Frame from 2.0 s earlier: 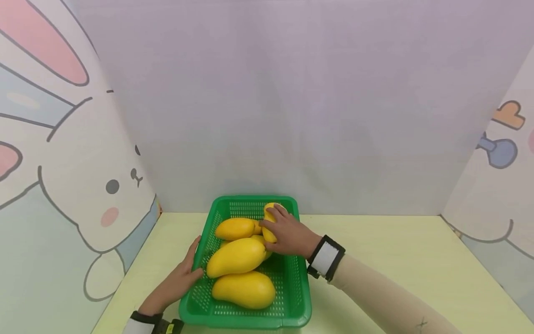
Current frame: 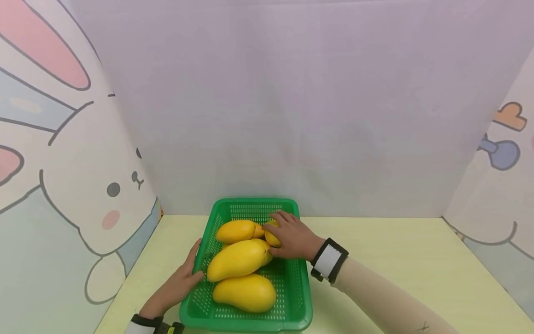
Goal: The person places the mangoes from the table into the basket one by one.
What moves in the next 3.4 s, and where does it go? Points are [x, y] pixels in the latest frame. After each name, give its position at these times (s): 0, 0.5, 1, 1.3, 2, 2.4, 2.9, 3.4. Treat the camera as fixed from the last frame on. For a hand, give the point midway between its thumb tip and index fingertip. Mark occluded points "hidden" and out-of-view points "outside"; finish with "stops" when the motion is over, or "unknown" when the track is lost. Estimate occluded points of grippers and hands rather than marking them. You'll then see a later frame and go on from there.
right hand: [269, 238] [270, 238] [270, 238] [271, 236] [293, 230] [305, 239] [322, 249] [331, 253]

